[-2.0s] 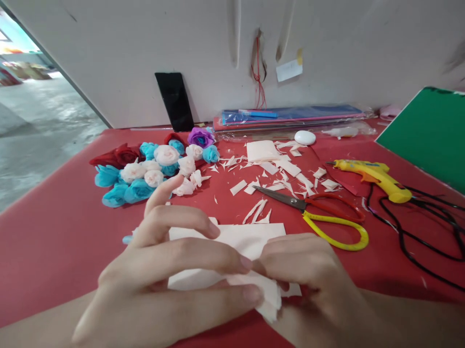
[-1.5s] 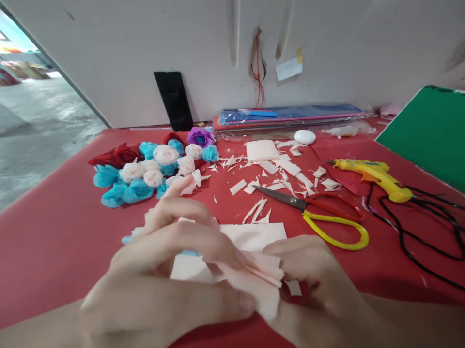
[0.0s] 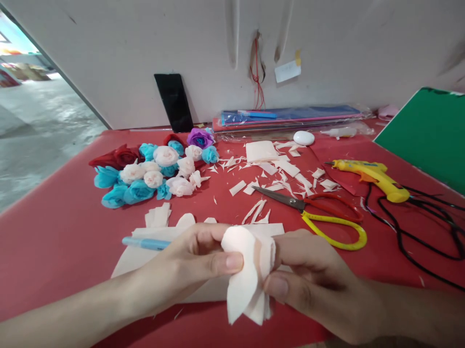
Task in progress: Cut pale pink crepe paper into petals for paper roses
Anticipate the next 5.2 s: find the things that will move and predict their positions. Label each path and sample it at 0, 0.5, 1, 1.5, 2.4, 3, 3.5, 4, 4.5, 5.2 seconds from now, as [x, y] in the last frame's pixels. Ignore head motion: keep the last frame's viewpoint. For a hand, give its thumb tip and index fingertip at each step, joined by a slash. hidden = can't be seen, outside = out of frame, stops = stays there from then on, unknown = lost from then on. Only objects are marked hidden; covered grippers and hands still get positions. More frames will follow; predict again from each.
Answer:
stack of pale pink cut petals: [248, 271] [249, 267] [248, 256] [249, 253] [247, 247] [240, 235] [244, 226] [242, 234] [244, 232] [243, 230]
left hand: [249, 260]/[261, 272] [251, 256]/[260, 261] [253, 250]/[262, 264] [247, 248]/[256, 247] [247, 243]/[254, 240] [239, 236]/[238, 244] [237, 228]/[228, 241] [240, 238]/[233, 246] [238, 239]/[232, 250] [233, 233]/[219, 248]
right hand: [263, 284]/[266, 335] [262, 271]/[280, 332] [261, 273]/[261, 308] [228, 285]/[218, 267] [255, 266]/[261, 281] [249, 249]/[260, 261] [250, 231]/[248, 238] [248, 238]/[248, 242] [248, 236]/[250, 240] [253, 214]/[253, 219]

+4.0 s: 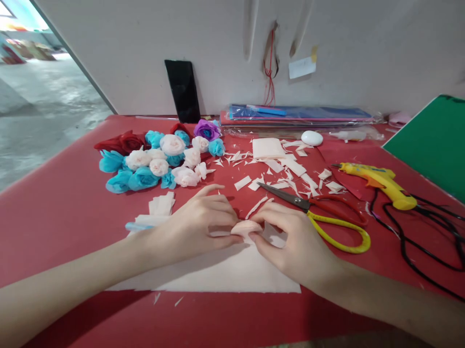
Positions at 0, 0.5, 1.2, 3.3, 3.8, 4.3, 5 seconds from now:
stack of pale pink cut petals: [246, 229] [250, 227] [250, 225] [304, 228] [293, 235] [291, 252] [290, 257]
left hand: [245, 233]/[236, 240] [243, 234]/[236, 243] [238, 227]/[224, 241] unknown
right hand: [252, 233]/[252, 237] [254, 231]/[255, 236] [261, 210]/[261, 215] [306, 210]/[301, 214] [296, 213]/[297, 219] [288, 231]/[283, 237] [289, 233]/[287, 239]

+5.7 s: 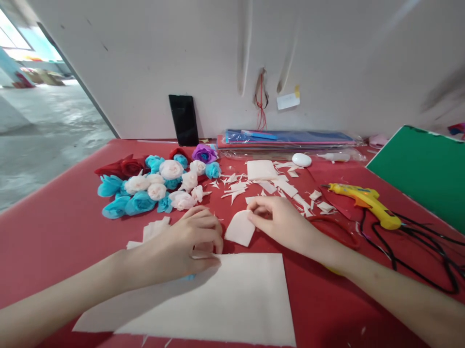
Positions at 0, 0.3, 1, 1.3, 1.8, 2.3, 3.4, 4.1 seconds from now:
stack of pale pink cut petals: [240, 228] [237, 239] [237, 246] [236, 248] [235, 252] [235, 253] [233, 247] [228, 247]
large pale pink crepe paper sheet: [200, 298] [200, 298] [199, 300] [199, 303] [199, 308] [201, 309] [200, 302] [201, 303]
left hand: [216, 254]/[212, 260] [218, 255]/[212, 263] [201, 261]/[200, 260] [196, 260]/[200, 256] [196, 258]/[195, 268] [197, 264]/[195, 271] [206, 256]/[207, 261] [206, 263]/[213, 260]
right hand: [248, 217]/[250, 221] [243, 226]/[244, 230] [241, 237]/[241, 240] [242, 239]/[242, 242] [241, 241]/[241, 243] [242, 242]/[242, 245] [237, 243]/[233, 237] [236, 262]/[229, 267]

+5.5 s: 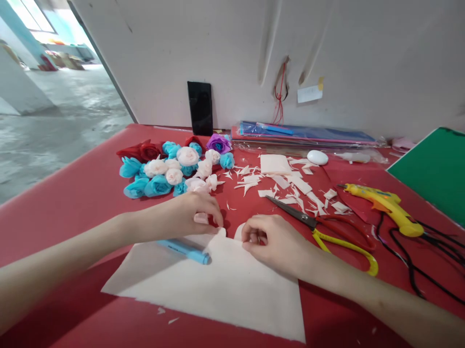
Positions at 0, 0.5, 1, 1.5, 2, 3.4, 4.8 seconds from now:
stack of pale pink cut petals: [241, 233] [240, 233] [240, 232] [241, 232] [243, 232] [256, 236] [256, 236]
folded square of pale pink crepe paper: [275, 164] [275, 164] [275, 164] [275, 164] [275, 164] [280, 162] [262, 188]
left hand: [217, 226]/[220, 231] [198, 213]/[206, 220] [207, 208]/[211, 217] [221, 230]/[220, 231] [221, 227]/[221, 231] [251, 157]/[279, 190] [267, 184]/[256, 196]
right hand: [251, 247]/[246, 249] [250, 245]/[245, 250] [250, 245]/[244, 249] [248, 246]/[244, 249] [247, 243]/[244, 245] [319, 160]/[315, 163] [279, 207]/[274, 213]

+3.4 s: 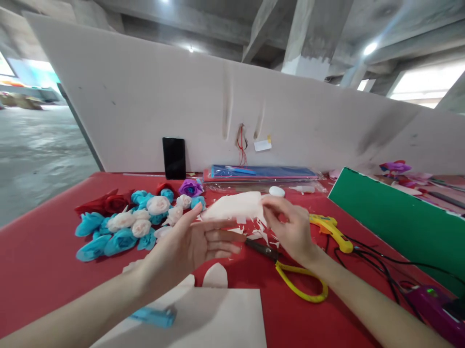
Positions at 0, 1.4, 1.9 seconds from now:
folded square of pale pink crepe paper: [236, 206] [223, 230] [226, 232]
left hand: [210, 208]/[235, 230] [222, 229]/[218, 238] [227, 242]/[225, 231]
right hand: [258, 205]/[257, 207] [232, 247]/[232, 252] [240, 238]/[247, 253]

